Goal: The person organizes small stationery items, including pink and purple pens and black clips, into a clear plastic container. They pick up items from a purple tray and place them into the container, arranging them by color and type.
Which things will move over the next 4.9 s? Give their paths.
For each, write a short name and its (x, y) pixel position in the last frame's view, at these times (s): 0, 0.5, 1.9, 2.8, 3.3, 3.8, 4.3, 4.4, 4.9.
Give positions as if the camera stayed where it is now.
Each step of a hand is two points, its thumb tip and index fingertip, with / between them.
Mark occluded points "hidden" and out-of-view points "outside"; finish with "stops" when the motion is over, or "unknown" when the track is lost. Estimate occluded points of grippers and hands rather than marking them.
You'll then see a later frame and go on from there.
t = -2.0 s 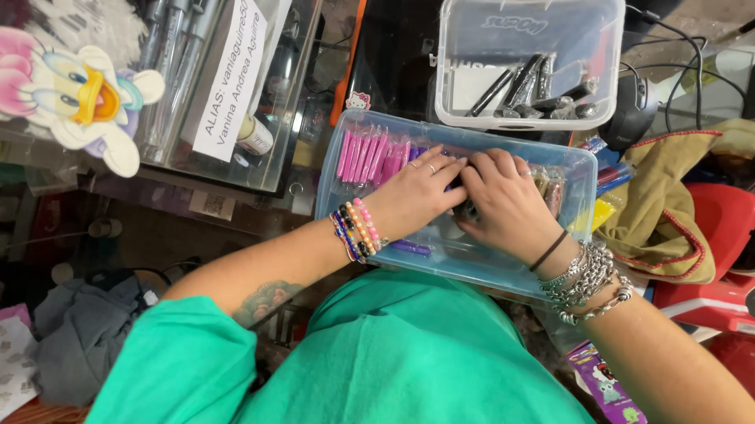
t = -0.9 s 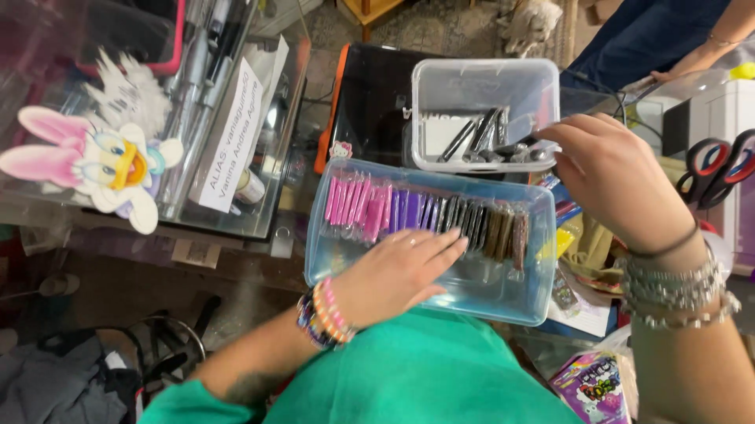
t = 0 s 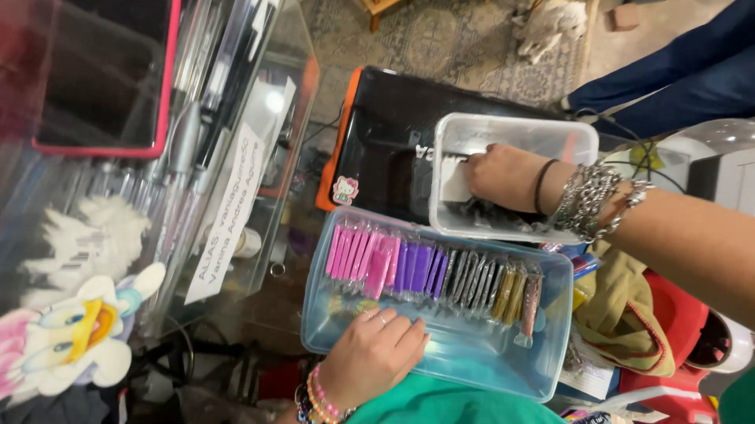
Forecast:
bunch of black wrapped packets: (474, 165) (572, 216) (478, 289) (473, 280) (462, 268) stops
bunch of black wrapped packets: (501, 217) (501, 217) (501, 217) (501, 217) (501, 217) (516, 214) (531, 217) (534, 218) (544, 222)
left hand: (428, 335)/(421, 326) (419, 323)/(416, 329) (454, 331)/(447, 310) (451, 286)/(461, 260) (463, 312)/(479, 297) (476, 327)/(476, 312) (512, 265)/(503, 217) (515, 253)/(502, 216) (513, 249)/(490, 201)
right hand: (489, 183)/(491, 187) (536, 240)/(596, 245) (482, 295)/(500, 273) (490, 295)/(490, 263) (549, 284)/(537, 252) (506, 222)/(515, 188) (500, 189)/(508, 187) (503, 191)/(509, 188) (520, 219)/(515, 208)

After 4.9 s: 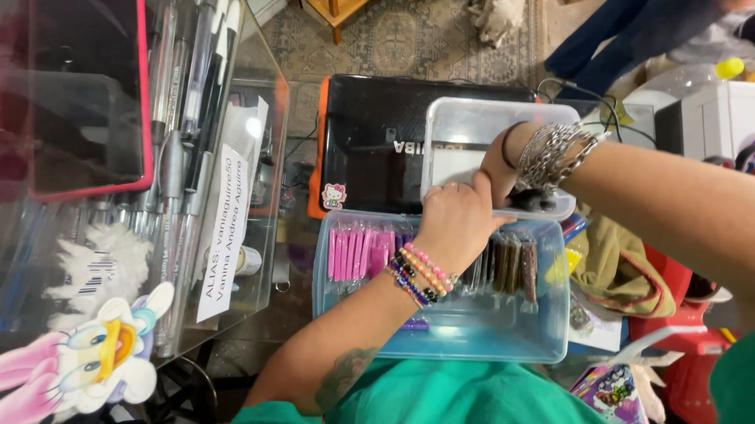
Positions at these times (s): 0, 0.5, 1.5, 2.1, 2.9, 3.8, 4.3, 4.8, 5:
bunch of black wrapped packets: (533, 198) (528, 199) (506, 259) (503, 270) (486, 272) (490, 268) stops
single black wrapped packet: (458, 198) (458, 198) (458, 198) (458, 198) (458, 198) (468, 230) (473, 247) hidden hidden
single purple wrapped packet: (414, 323) (414, 323) (414, 323) (414, 323) (414, 323) (414, 323) (414, 323) (414, 323) (430, 332)
left hand: (507, 228)/(477, 187) (511, 228)/(481, 193) (476, 308)/(471, 267) (483, 300)/(464, 268) (479, 320)/(460, 253) (461, 180)/(453, 182) (490, 287)/(489, 280) (406, 326)/(401, 336) (430, 341)/(409, 356)
right hand: (511, 200)/(504, 190) (527, 224)/(509, 204) (500, 279)/(517, 241) (518, 292)/(527, 247) (497, 292)/(505, 268) (550, 286)/(544, 284) (542, 287)/(536, 285) (484, 321)/(501, 274) (487, 328)/(511, 285)

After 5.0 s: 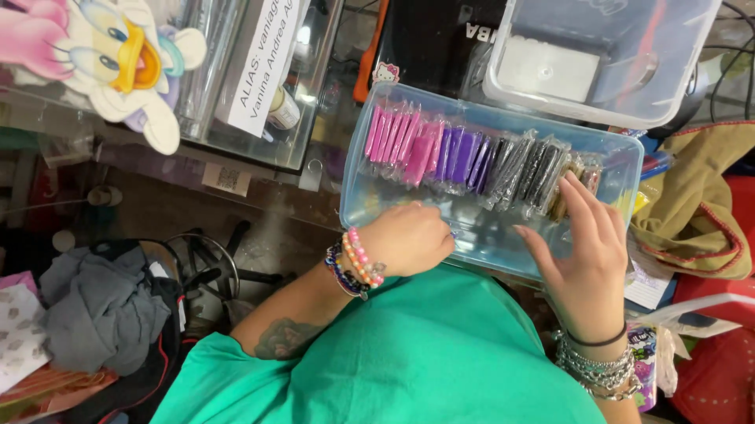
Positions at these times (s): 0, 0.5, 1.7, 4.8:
single purple wrapped packet: (452, 236) (447, 223) (506, 217) hidden
left hand: (452, 238)/(425, 252) (444, 232)/(419, 239) (438, 189)/(431, 165) unknown
right hand: (519, 229)/(562, 184) (559, 226)/(558, 220) (514, 230)/(527, 211) outside

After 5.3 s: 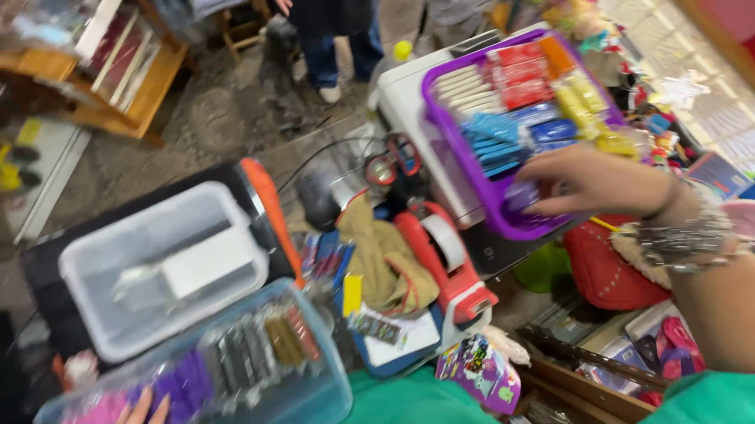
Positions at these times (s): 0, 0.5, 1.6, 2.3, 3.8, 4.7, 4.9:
bunch of purple wrapped packets: (523, 197) (334, 368) (152, 415) (172, 381) (154, 406) stops
left hand: outside/(171, 409) outside/(160, 405) outside/(165, 415) outside/(195, 386) outside/(219, 417) (230, 412)/(217, 392) (231, 413)/(222, 393)
right hand: (533, 212)/(522, 192) (293, 375)/(285, 339) (291, 358)/(284, 349) (413, 381)/(410, 371) (522, 303)/(514, 296) (595, 161)/(638, 129) (583, 162)/(611, 141)

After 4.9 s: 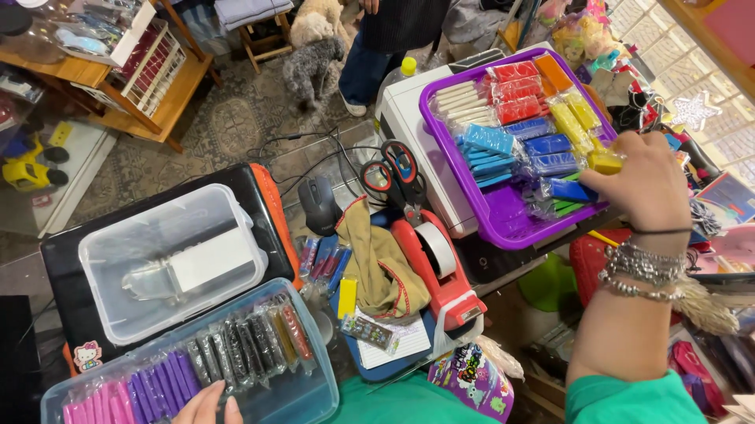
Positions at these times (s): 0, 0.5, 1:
right hand: (582, 172)/(610, 153) (589, 163)/(608, 152) (602, 162)/(623, 151)

